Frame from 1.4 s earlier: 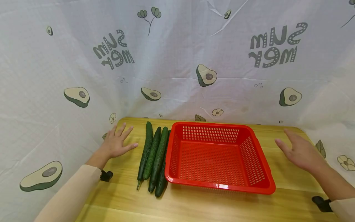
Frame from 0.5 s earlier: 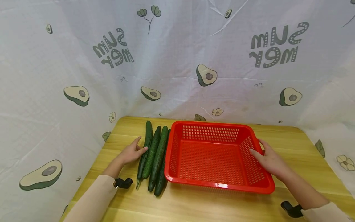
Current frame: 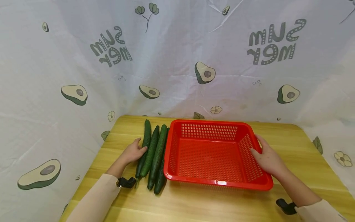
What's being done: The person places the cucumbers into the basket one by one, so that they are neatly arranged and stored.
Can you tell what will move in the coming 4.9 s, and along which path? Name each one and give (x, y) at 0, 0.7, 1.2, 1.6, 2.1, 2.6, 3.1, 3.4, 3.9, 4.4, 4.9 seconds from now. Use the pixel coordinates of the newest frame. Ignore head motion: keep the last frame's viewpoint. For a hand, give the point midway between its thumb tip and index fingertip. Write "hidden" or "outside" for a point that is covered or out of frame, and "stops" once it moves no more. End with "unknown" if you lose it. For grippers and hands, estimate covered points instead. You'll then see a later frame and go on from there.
long cucumber with stem: (144, 149) (139, 147) (141, 143) (143, 136) (158, 133) (186, 144) (209, 162) (212, 167) (208, 174) stops
left hand: (149, 143) (144, 144) (145, 143) (148, 139) (160, 139) (180, 152) (201, 165) (207, 169) (210, 174) (213, 175) (212, 171)

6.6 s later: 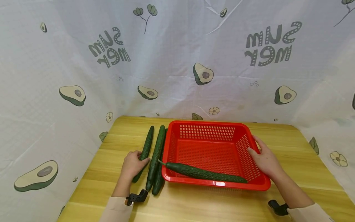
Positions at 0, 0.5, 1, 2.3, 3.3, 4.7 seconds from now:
slender dark green cucumber: (145, 154) (142, 152) (141, 145) (197, 151) (215, 159) (210, 168)
left hand: (150, 157) (147, 155) (148, 147) (194, 154) (213, 159) (206, 165)

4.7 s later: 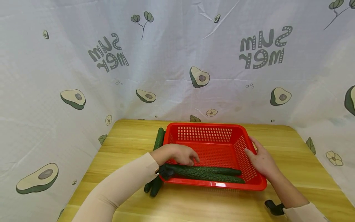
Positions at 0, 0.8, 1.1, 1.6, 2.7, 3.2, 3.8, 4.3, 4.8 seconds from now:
bumpy green cucumber: (159, 141) (159, 141) (159, 141) (155, 151) (151, 149) (152, 142) (162, 139) (183, 136) (200, 145)
left hand: (203, 165) (183, 140) (162, 140) (163, 148) (160, 148) (159, 143) (171, 142) (188, 141) (203, 149)

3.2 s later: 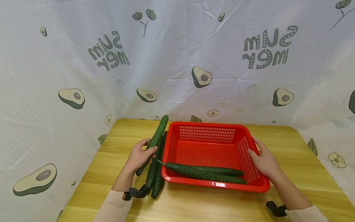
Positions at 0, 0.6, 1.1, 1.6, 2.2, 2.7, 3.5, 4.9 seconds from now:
bumpy green cucumber: (154, 144) (165, 141) (187, 137) (204, 147) (216, 148) (210, 156) (210, 158) (211, 159)
left hand: (161, 143) (173, 143) (191, 142) (206, 150) (219, 150) (216, 159) (208, 156) (195, 153)

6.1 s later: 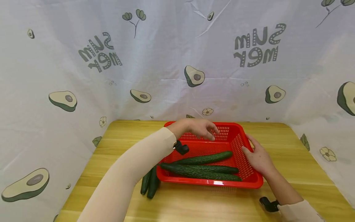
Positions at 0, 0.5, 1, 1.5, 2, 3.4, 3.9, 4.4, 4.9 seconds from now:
straight green cucumber: (146, 181) (146, 181) (146, 181) (146, 181) hidden (143, 162) (141, 156) (139, 148) (140, 141)
left hand: (224, 139) (231, 155) (229, 163) (230, 153) (197, 136) (151, 159) (149, 152) (147, 147) (148, 142)

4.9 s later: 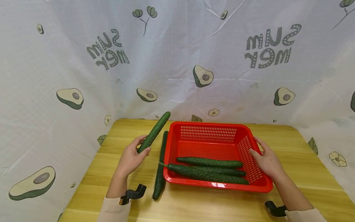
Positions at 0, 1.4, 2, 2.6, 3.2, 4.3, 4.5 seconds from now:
straight green cucumber: (148, 141) (200, 143) (208, 148) (211, 151) (208, 154) stops
left hand: (155, 143) (197, 146) (210, 148) (215, 151) (203, 152) (205, 148) (201, 143)

